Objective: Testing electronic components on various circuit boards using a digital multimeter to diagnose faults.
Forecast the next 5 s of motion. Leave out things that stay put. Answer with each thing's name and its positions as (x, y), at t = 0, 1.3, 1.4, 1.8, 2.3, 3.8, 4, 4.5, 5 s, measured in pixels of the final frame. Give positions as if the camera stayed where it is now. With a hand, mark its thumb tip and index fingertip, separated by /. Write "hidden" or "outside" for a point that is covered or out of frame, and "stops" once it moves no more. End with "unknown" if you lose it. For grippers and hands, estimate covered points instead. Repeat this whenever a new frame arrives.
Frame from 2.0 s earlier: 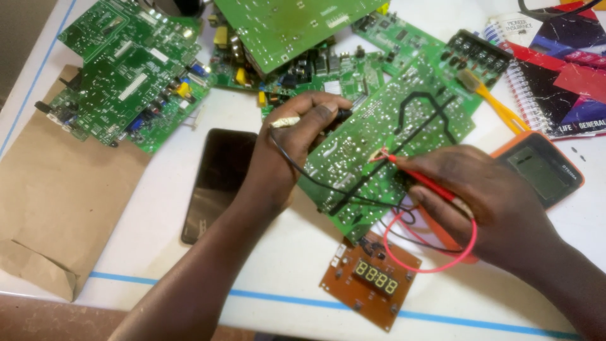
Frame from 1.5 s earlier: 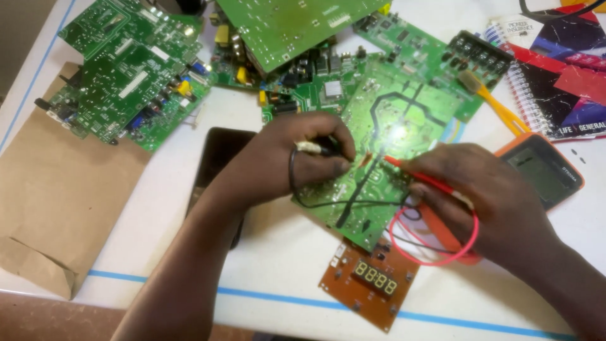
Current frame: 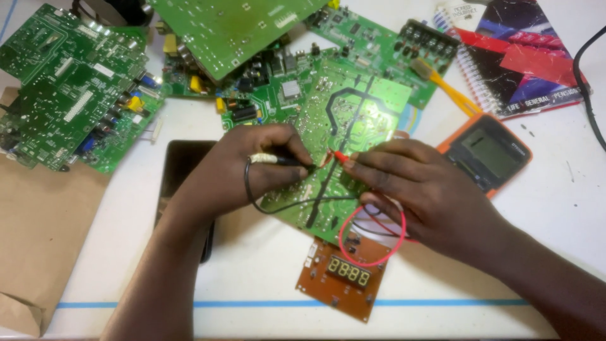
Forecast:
black multimeter probe: (282, 161) (283, 142) (281, 143) (282, 145) (282, 146) (283, 146) (283, 146) (282, 146) (266, 155)
red multimeter probe: (365, 171) (357, 186) (356, 186) (355, 185) (363, 170) (350, 193) stops
left hand: (308, 173)/(310, 169) (311, 153)/(305, 146) (309, 154)/(305, 146) (308, 156)/(305, 147) (307, 155)/(303, 147) (307, 156)/(301, 147) (305, 156)/(301, 147) (304, 156)/(299, 148) (285, 168)/(284, 171)
right hand: (365, 200)/(347, 165) (372, 201)/(344, 179) (371, 201)/(343, 178) (366, 200)/(342, 173) (370, 192)/(359, 165) (364, 208)/(346, 179) (365, 210)/(347, 179) (365, 208)/(345, 179) (369, 207)/(342, 180)

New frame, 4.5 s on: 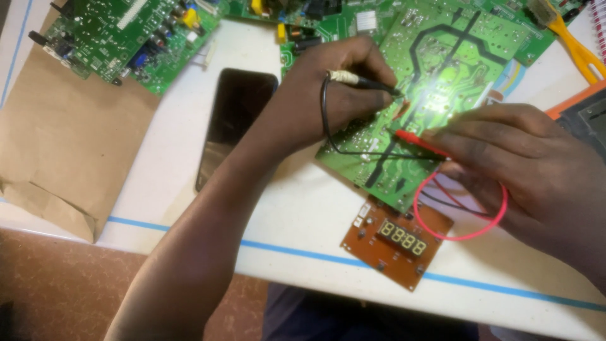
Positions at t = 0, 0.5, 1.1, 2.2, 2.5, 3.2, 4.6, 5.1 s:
black multimeter probe: (365, 83) (347, 91) (346, 88) (349, 84) (346, 83) (346, 88) (352, 83) (335, 114)
left hand: (389, 99)/(386, 88) (366, 110)/(366, 113) (363, 109)/(363, 110) (370, 106)/(369, 101) (366, 104)/(366, 100) (365, 109)/(363, 109) (378, 103)/(375, 100) (345, 145)/(350, 139)
right hand: (449, 172)/(431, 134) (454, 172)/(428, 134) (456, 172)/(430, 134) (458, 174)/(432, 134) stops

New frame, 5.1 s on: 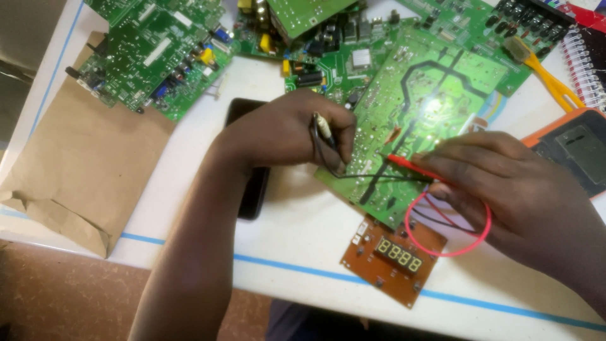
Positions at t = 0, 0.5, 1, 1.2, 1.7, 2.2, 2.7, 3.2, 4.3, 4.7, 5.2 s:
black multimeter probe: (330, 140) (333, 118) (334, 116) (336, 117) (337, 117) (338, 118) (338, 115) (340, 134) (341, 171) stops
red multimeter probe: (424, 172) (437, 165) (426, 223) (424, 221) (428, 212) (425, 218) (420, 217) (426, 212) stops
left hand: (340, 168)/(344, 162) (351, 149)/(350, 149) (354, 147)/(346, 149) (354, 147)/(344, 149) (357, 149)/(344, 150) (357, 147)/(345, 149) (356, 146)/(344, 150) (362, 169)/(351, 169) (365, 200)/(365, 194) stops
right hand: (446, 195)/(419, 160) (450, 186)/(432, 152) (424, 229)/(419, 226) (421, 231)/(410, 211) (430, 220)/(413, 202) (429, 226)/(415, 210) (423, 228)/(408, 208) (423, 223)/(412, 207) (421, 223)/(406, 206) (421, 224)/(407, 213) (418, 222)/(404, 212)

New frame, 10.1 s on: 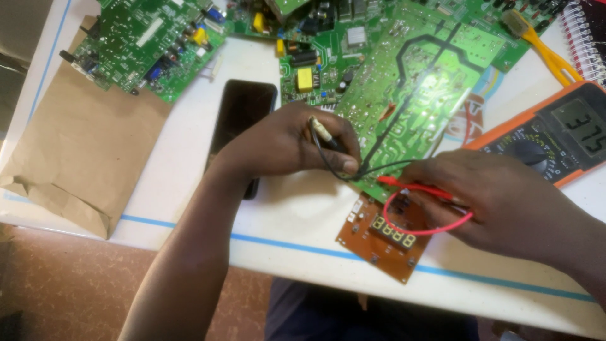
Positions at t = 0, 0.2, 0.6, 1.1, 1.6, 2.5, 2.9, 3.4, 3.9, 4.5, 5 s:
right hand: (420, 199)/(401, 185) (420, 199)/(402, 187) (419, 200)/(401, 187) (415, 202)/(398, 184) (416, 202)/(398, 183) (416, 205)/(397, 182) (415, 205)/(397, 183) (413, 211)/(396, 184) (415, 200)/(397, 185) (420, 199)/(404, 180) (421, 196)/(404, 185)

